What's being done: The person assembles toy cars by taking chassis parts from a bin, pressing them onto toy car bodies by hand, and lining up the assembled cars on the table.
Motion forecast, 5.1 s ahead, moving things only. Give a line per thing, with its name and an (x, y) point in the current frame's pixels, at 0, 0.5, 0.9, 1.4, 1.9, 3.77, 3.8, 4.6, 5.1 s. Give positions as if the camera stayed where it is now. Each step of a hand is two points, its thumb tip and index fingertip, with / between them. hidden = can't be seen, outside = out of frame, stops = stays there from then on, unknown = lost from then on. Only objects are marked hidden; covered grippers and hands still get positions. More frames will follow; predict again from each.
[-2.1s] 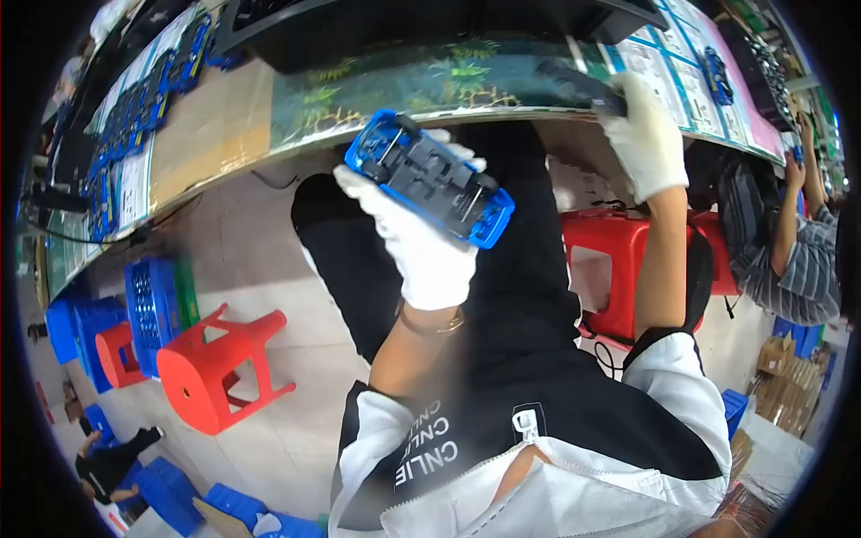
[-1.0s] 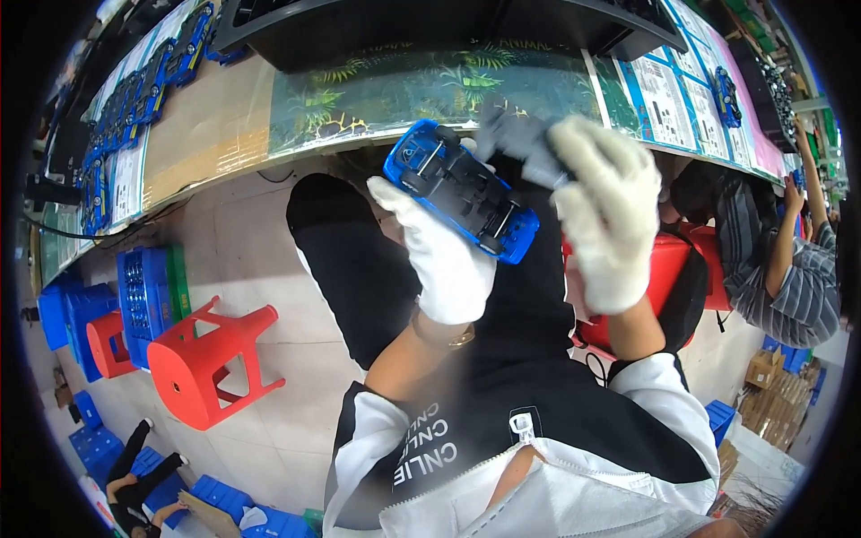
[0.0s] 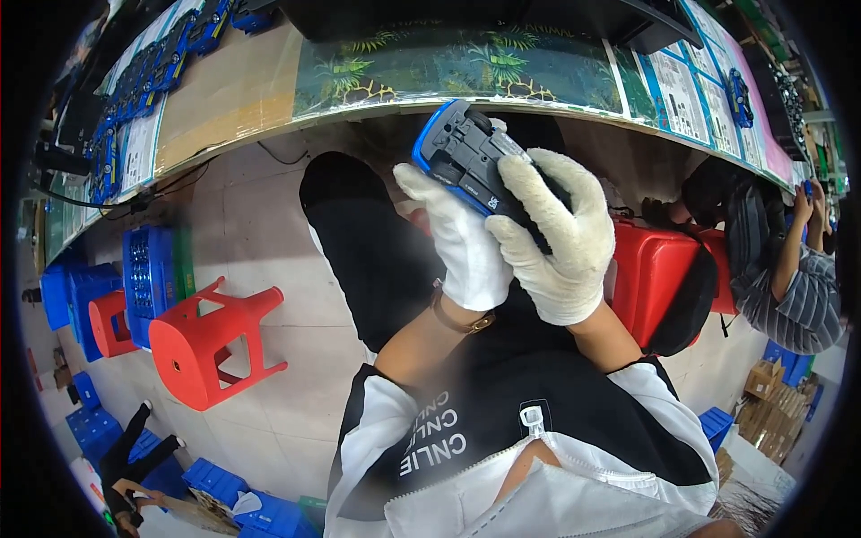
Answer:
blue toy car body: (464, 168) (464, 169) (464, 168) (447, 157) (138, 171) (118, 163) stops
black chassis plate: (478, 164) (469, 172) (469, 170) (448, 157) (136, 165) (117, 160) stops
blue toy car body: (740, 98) (740, 98) (740, 98) (740, 98) hidden (642, 92) (625, 92) (488, 113) (477, 109)
left hand: (387, 182)/(476, 124) (447, 147)/(466, 118) (454, 142)/(450, 118) (452, 160)/(419, 128) (126, 172)/(129, 166) (581, 97)/(587, 74) (583, 98)/(585, 74) (413, 105)/(456, 80) (476, 136)/(455, 88)
right hand: (489, 227)/(507, 164) (545, 195)/(542, 143) (509, 228)/(505, 158) (513, 177)/(500, 139) (589, 160)/(578, 147) (652, 148)/(681, 67) (624, 157)/(658, 65) outside outside

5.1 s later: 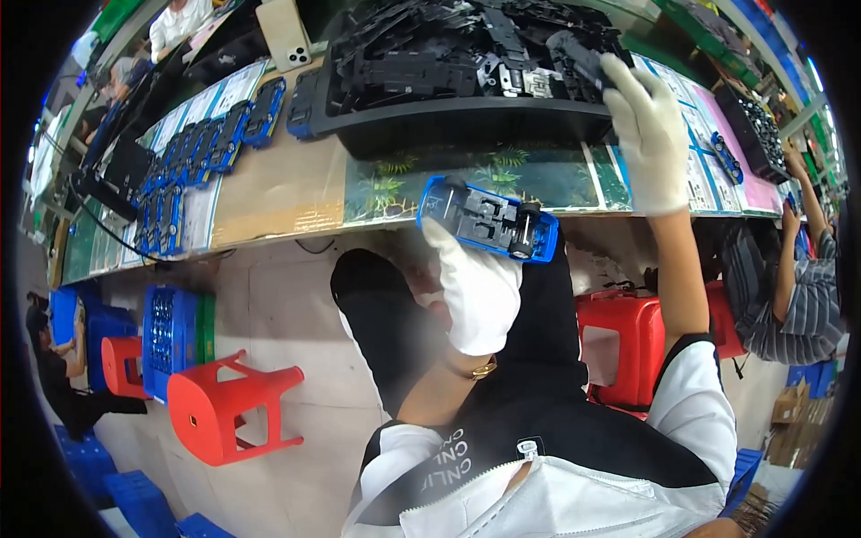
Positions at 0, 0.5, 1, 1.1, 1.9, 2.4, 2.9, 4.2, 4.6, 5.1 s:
blue toy car body: (487, 219) (479, 218) (473, 224) (477, 226) (454, 226) (197, 229) hidden (195, 199) stops
black chassis plate: (579, 61) (487, 216) (475, 225) (479, 228) (455, 224) (196, 223) hidden (194, 196) stops
blue toy car body: (727, 159) (727, 159) (727, 159) (727, 159) (727, 159) hidden hidden (689, 163) (541, 226) (509, 238)
left hand: (487, 238)/(471, 206) (430, 232)/(466, 190) (488, 227)/(460, 198) (478, 223)/(454, 197) (457, 229)/(448, 208) (193, 223)/(187, 220) (218, 196)/(198, 197) (519, 260)/(506, 212) (481, 242)/(522, 198) (432, 248)/(495, 208)
right hand: (606, 98)/(607, 64) (516, 252)/(504, 208) (512, 258)/(501, 214) (523, 252)/(524, 200) (504, 240)/(490, 220) (528, 244)/(513, 218) (570, 240)/(559, 224) (689, 196)/(690, 140) (561, 231)/(559, 167) (592, 51)/(590, 51)

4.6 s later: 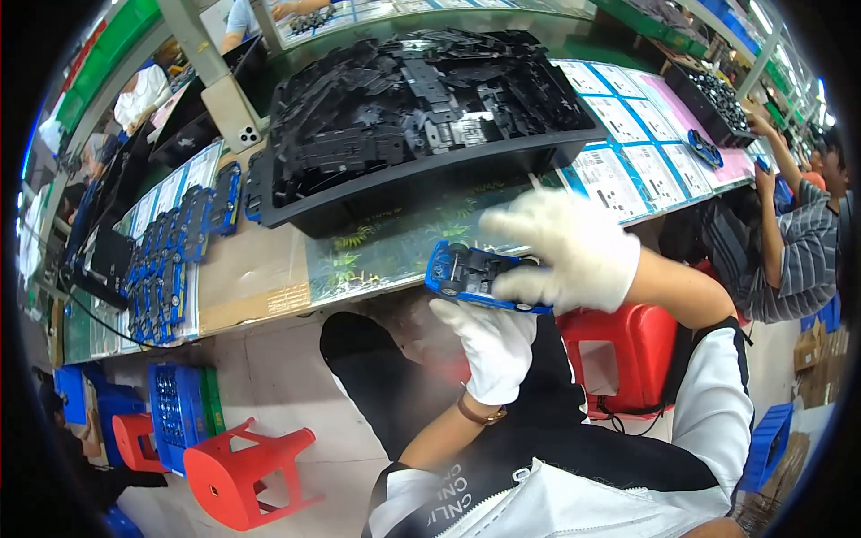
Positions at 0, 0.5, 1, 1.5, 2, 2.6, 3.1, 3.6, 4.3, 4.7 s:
blue toy car body: (487, 278) (428, 311) (434, 312) (410, 312) (373, 321) (370, 326) (349, 342) (350, 345) (349, 345) (354, 334)
black chassis plate: hidden hidden (520, 73) (498, 110) (437, 269) (425, 292) (415, 303) (397, 310) (394, 307) (381, 306)
left hand: (436, 302)/(471, 248) (393, 315)/(447, 263) (398, 308)/(461, 259) (397, 305)/(428, 261) (373, 306)/(418, 250) (384, 311)/(418, 266) (406, 304)/(394, 285) (374, 307)/(374, 287) (369, 302)/(359, 290) (362, 299)/(347, 290)
right hand: (510, 277)/(496, 215) (514, 80)/(513, 78) (509, 35)/(489, 29) (492, 124)/(507, 98) (481, 296)/(462, 248) (452, 325)/(436, 287) (457, 325)/(444, 276) (439, 340)/(427, 283) (437, 339)/(426, 284) (429, 337)/(417, 287)

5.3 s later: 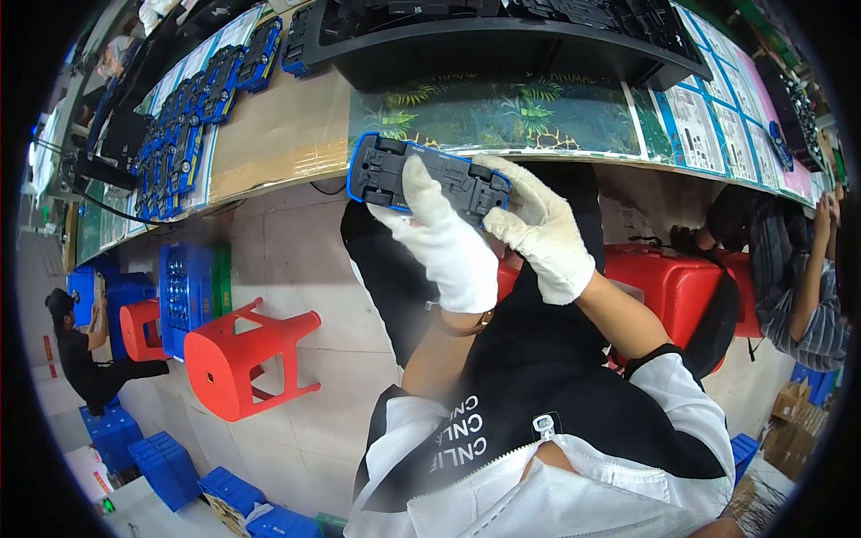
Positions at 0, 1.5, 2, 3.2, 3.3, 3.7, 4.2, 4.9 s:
blue toy car body: (429, 182) (442, 188) (440, 191) (405, 207) (440, 216) (468, 219) (463, 216) (472, 228)
black chassis plate: (432, 183) (445, 189) (442, 193) (406, 210) (440, 217) (468, 222) (463, 218) (473, 231)
left hand: (405, 167)/(384, 166) (431, 188)/(415, 161) (445, 181)/(404, 166) (398, 195)/(391, 165) (442, 210)/(417, 165) (474, 223)/(431, 179) (456, 220)/(421, 189) (472, 229)/(430, 190)
right hand: (485, 220)/(479, 160) (518, 215)/(498, 173) (498, 232)/(498, 172) (491, 201)/(473, 155) (470, 185)/(456, 139) (464, 186)/(454, 158) (466, 184)/(452, 157) (458, 192)/(448, 180)

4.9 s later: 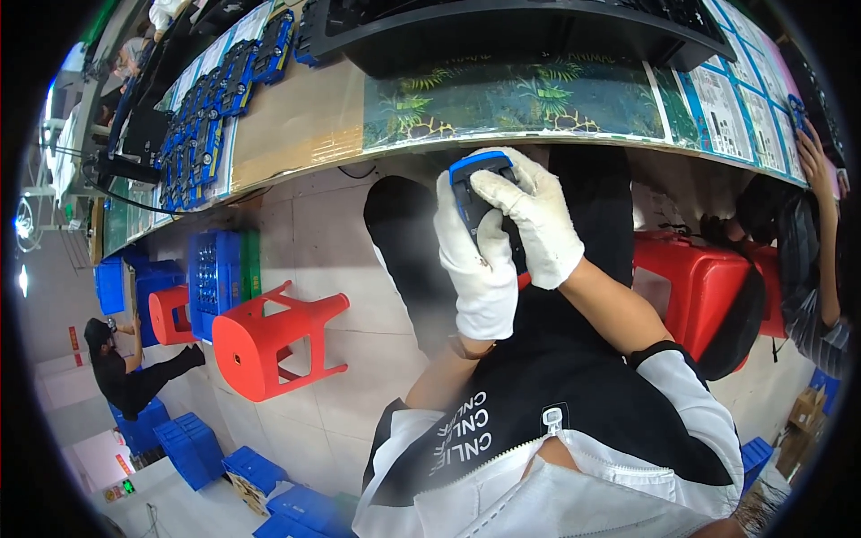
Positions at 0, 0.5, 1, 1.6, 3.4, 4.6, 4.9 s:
blue toy car body: (487, 213) (391, 179) (287, 146) (206, 127) (220, 142) stops
black chassis plate: (487, 215) (388, 177) (285, 143) (206, 123) (219, 140) stops
blue toy car body: hidden hidden hidden (781, 108) (462, 144) (447, 151) (445, 157)
black chassis plate: hidden hidden hidden hidden (521, 48) (474, 164) (471, 169)
left hand: (490, 214)/(447, 174) (375, 168)/(345, 152) (223, 137)/(223, 138) (201, 127)/(187, 132) (453, 196)/(424, 156) (452, 144)/(441, 125) (455, 152)/(438, 131)
right hand: (474, 176)/(465, 164) (521, 174)/(506, 130) (709, 171)/(695, 159) (776, 120)/(796, 129) (560, 114)/(539, 40) (530, 174)/(516, 131) (536, 167)/(512, 139)

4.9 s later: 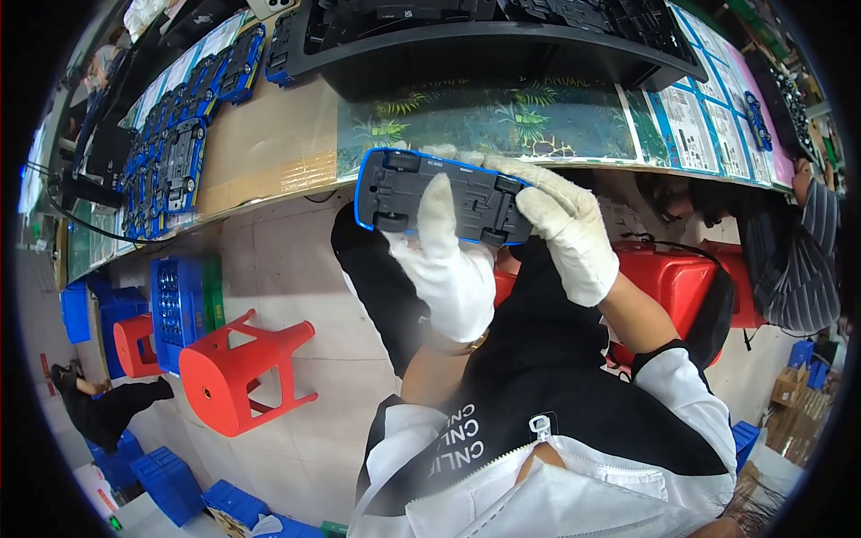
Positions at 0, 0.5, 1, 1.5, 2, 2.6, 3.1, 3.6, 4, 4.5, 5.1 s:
blue toy car body: (444, 196) (426, 196) (415, 201) (405, 201) (398, 197) (410, 197) (397, 204) (360, 209) (338, 190) (329, 181) (334, 184)
black chassis plate: (447, 198) (430, 196) (420, 200) (409, 200) (402, 198) (420, 192) (464, 113) (480, 126) (476, 134) outside hidden
left hand: (438, 184)/(417, 161) (398, 182)/(395, 159) (425, 191)/(385, 173) (374, 185)/(373, 166) (371, 193)/(358, 170) (385, 207)/(347, 190) (428, 204)/(323, 213) (285, 226)/(313, 180) (352, 180)/(272, 177) (274, 185)/(305, 150) (303, 180)/(315, 153)
right hand: (516, 196)/(490, 167) (487, 227)/(472, 168) (495, 198)/(466, 171) (478, 235)/(461, 174) (472, 237)/(487, 177) (492, 202)/(498, 206) (542, 142)/(549, 164) (607, 135)/(608, 120) (508, 177)/(494, 135) (655, 68)/(648, 30) unknown

